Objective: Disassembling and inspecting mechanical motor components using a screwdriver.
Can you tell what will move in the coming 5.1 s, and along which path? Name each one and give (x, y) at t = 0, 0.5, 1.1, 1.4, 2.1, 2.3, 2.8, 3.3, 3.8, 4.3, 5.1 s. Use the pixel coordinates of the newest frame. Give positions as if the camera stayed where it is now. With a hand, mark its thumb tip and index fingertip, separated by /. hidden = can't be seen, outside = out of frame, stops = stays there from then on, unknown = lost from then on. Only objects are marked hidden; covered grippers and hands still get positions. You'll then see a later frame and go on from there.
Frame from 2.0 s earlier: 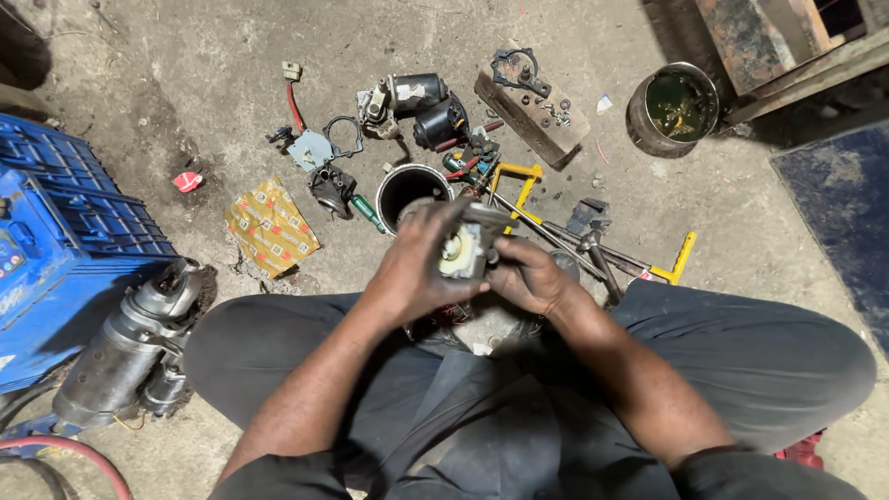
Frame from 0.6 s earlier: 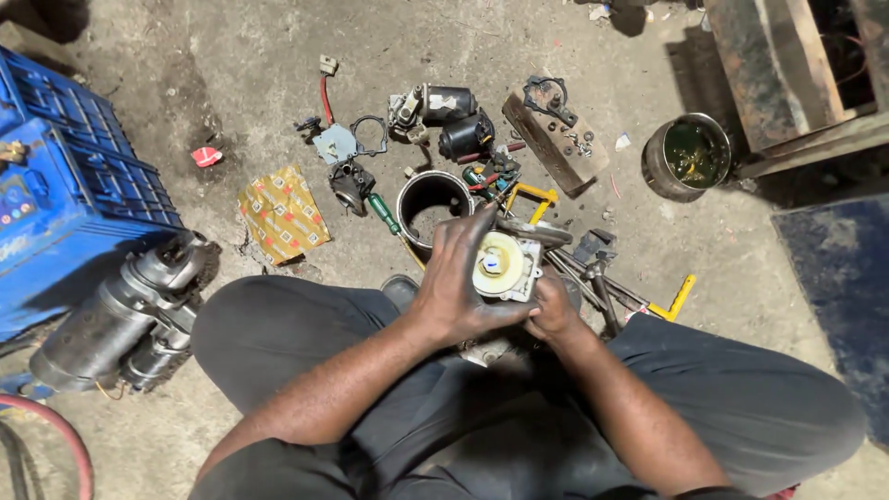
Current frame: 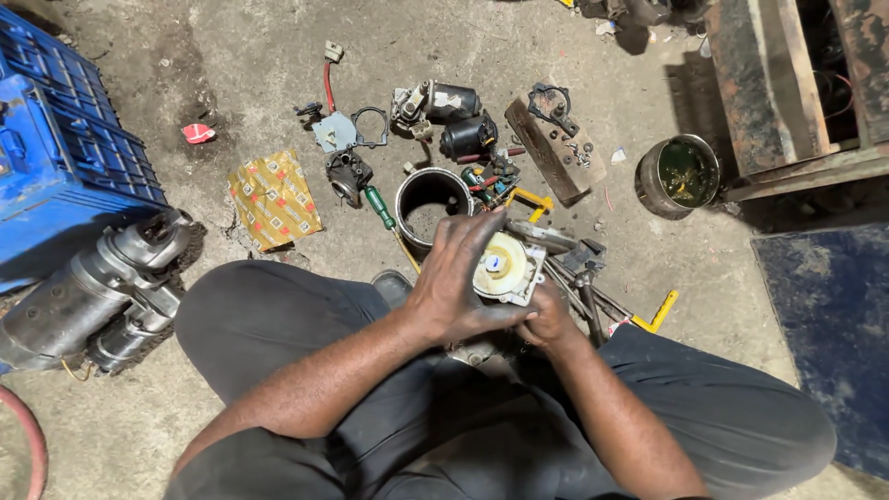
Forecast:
metal gearbox housing: (522, 265) (534, 272) (540, 277) (540, 277) (531, 274) (527, 271) (516, 257) (514, 251) (528, 238) (516, 253) (528, 255)
white plastic gear with steel shaft: (499, 265) (510, 275) (519, 283) (518, 282) (508, 276) (503, 273) (492, 259) (489, 255) (499, 246) hidden hidden
left hand: (523, 318)/(501, 212) (524, 330)/(508, 222) (521, 332)/(514, 229) (522, 332)/(511, 227) (522, 333)/(500, 221) (521, 328)/(495, 219) (519, 314)/(478, 202) (512, 306)/(482, 203) (492, 247)/(491, 231) (477, 251)/(488, 237) (336, 158)/(338, 137)
right hand: (518, 275)/(494, 249) (504, 302)/(503, 247) (523, 263)/(504, 246) (512, 271)/(499, 248) (499, 266)/(490, 237) (503, 262)/(488, 235) (520, 278)/(495, 233) (566, 268)/(500, 229) (498, 273)/(532, 222) (483, 291)/(528, 221) (500, 290)/(538, 225)

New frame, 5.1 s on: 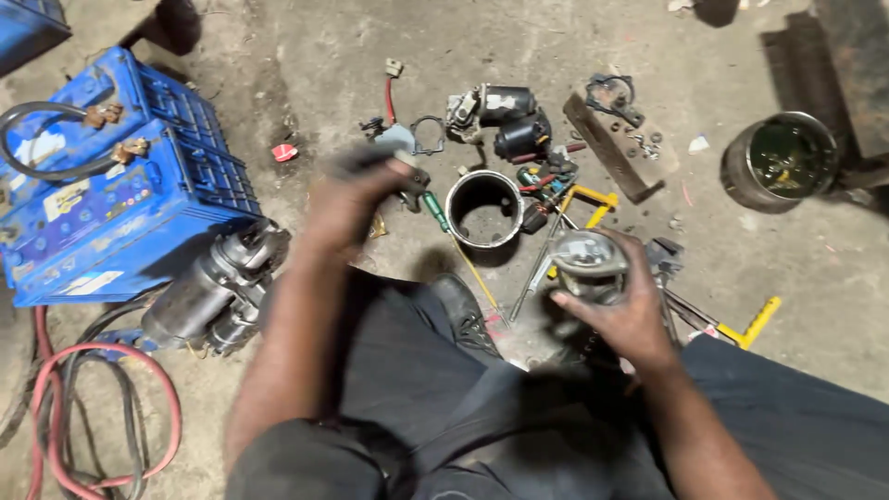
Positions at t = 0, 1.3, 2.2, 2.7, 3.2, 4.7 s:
metal gearbox housing: (589, 264) (576, 238) (604, 243) (598, 237) (594, 241) (586, 246)
white plastic gear with steel shaft: hidden (547, 246) (580, 243) (573, 238) (569, 240) (548, 241)
left hand: (400, 170)/(403, 149) (364, 207)/(364, 195) (547, 270)/(548, 189) (591, 288)/(560, 192) (588, 291)/(558, 194) (566, 268)/(542, 218)
right hand: (557, 298)/(600, 233) (551, 267)/(581, 223) (624, 268)/(594, 225) (609, 264)/(596, 232) (602, 264)/(602, 221) (569, 286)/(593, 226)

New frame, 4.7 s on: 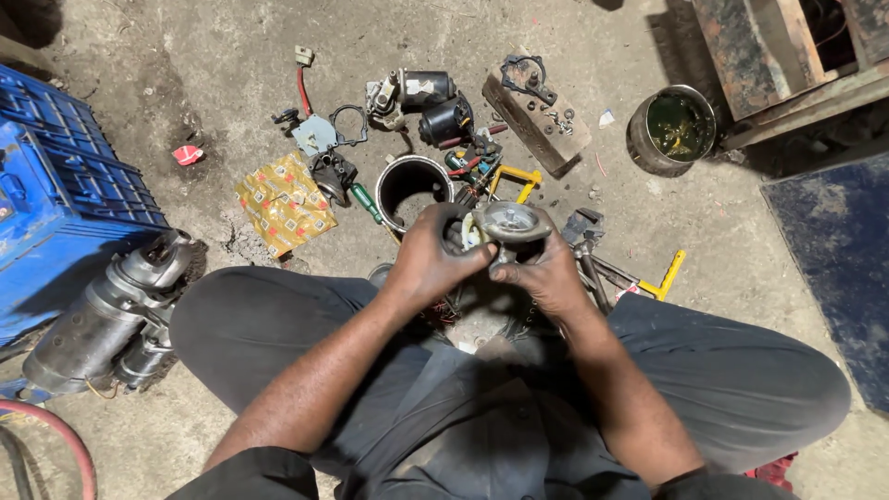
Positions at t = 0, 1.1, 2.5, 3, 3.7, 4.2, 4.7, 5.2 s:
metal gearbox housing: (506, 232) (507, 227) (503, 229) (506, 234) (540, 224) (531, 218) (465, 221) (461, 232)
white plastic gear with steel shaft: (469, 232) (475, 237) (473, 239) (472, 244) (454, 227) (430, 204) (382, 175) (390, 178)
left hand: (490, 256)/(461, 210) (486, 265)/(462, 208) (491, 260)/(462, 217) (490, 263)/(464, 215) (446, 229)/(456, 207) (409, 199)/(433, 194) (356, 169)/(377, 167) (368, 173)/(383, 174)
right hand: (495, 274)/(510, 211) (502, 264)/(522, 205) (503, 261)/(513, 212) (498, 270)/(507, 221) (584, 239)/(538, 203) (565, 223)/(527, 198) (488, 223)/(468, 214) (479, 233)/(470, 218)

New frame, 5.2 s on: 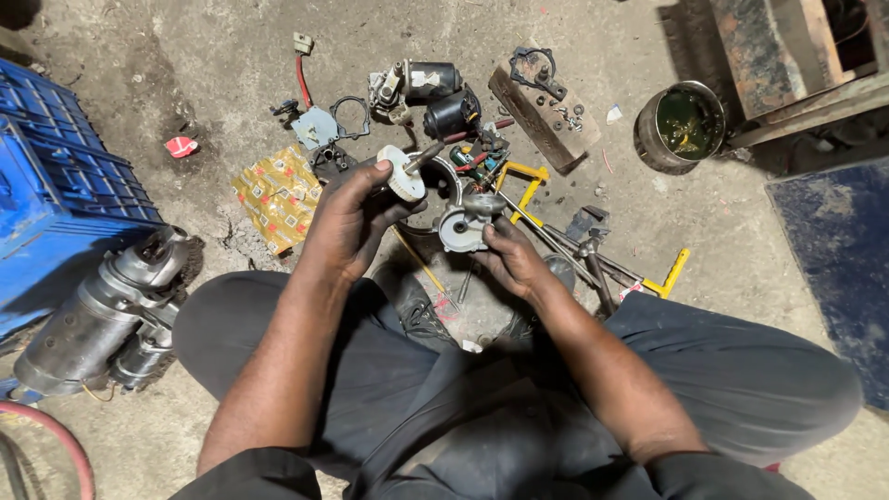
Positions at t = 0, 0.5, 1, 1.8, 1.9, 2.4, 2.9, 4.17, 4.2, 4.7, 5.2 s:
metal gearbox housing: (468, 226) (494, 223) outside outside outside outside outside (859, 124) (857, 122) (851, 106) (859, 108)
white plastic gear with steel shaft: (403, 172) (404, 169) (494, 174) (658, 175) (652, 183) (639, 194) hidden (776, 77) (782, 79) (810, 78) (832, 84)
round metal pot of green grease: (682, 125) (682, 125) (682, 125) (687, 124) (681, 129) (662, 141) (641, 144) stops
left hand: (380, 166)/(395, 167) (381, 159)/(402, 158) (488, 163)/(498, 160) (650, 193)/(667, 156) (643, 197)/(659, 163) (639, 212)/(646, 170) (637, 147)/(654, 128) (780, 59)/(779, 58) (791, 64)/(785, 57) (826, 104)/(801, 40) (829, 130)/(843, 34)
right hand: (487, 228)/(477, 212) (523, 224)/(502, 206) outside outside outside outside outside (887, 153)/(877, 131) (885, 151)/(876, 126) (871, 140)/(876, 108) (862, 141)/(877, 104)

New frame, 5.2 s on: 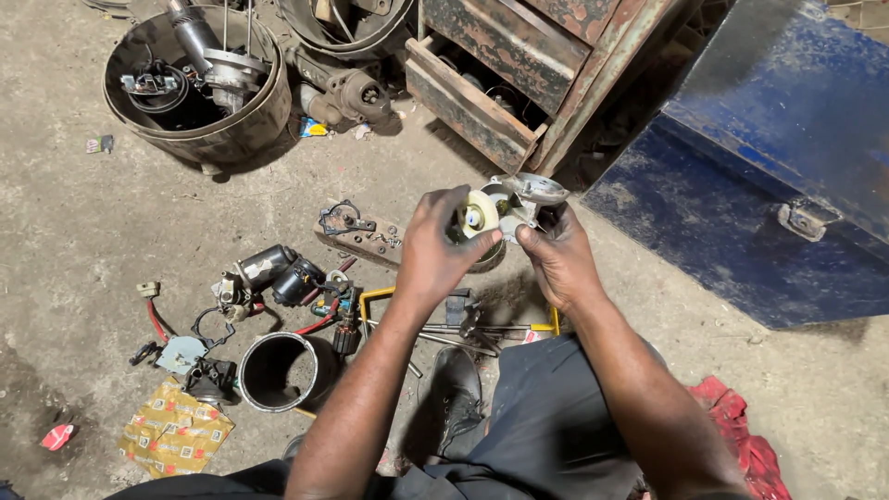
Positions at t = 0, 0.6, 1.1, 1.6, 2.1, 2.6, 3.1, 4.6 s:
metal gearbox housing: (517, 207) (517, 209) (517, 220) (511, 224) (510, 225) (512, 230) (503, 261) (335, 377)
white plastic gear with steel shaft: (478, 214) (488, 212) (501, 224) (493, 225) (495, 227) (497, 230) (488, 260) (324, 381)
left hand: (495, 236)/(463, 189) (493, 244)/(481, 184) (497, 256)/(498, 194) (491, 231)/(480, 214) (495, 234)/(478, 221) (493, 237)/(480, 220) (386, 270)/(368, 232) (305, 366)/(309, 366)
right hand: (522, 229)/(533, 193) (533, 226)/(529, 195) (536, 235)/(515, 201) (530, 243)/(509, 207) (535, 242)/(511, 206) (541, 247)/(515, 206) (526, 281)/(507, 230) (354, 374)/(356, 371)

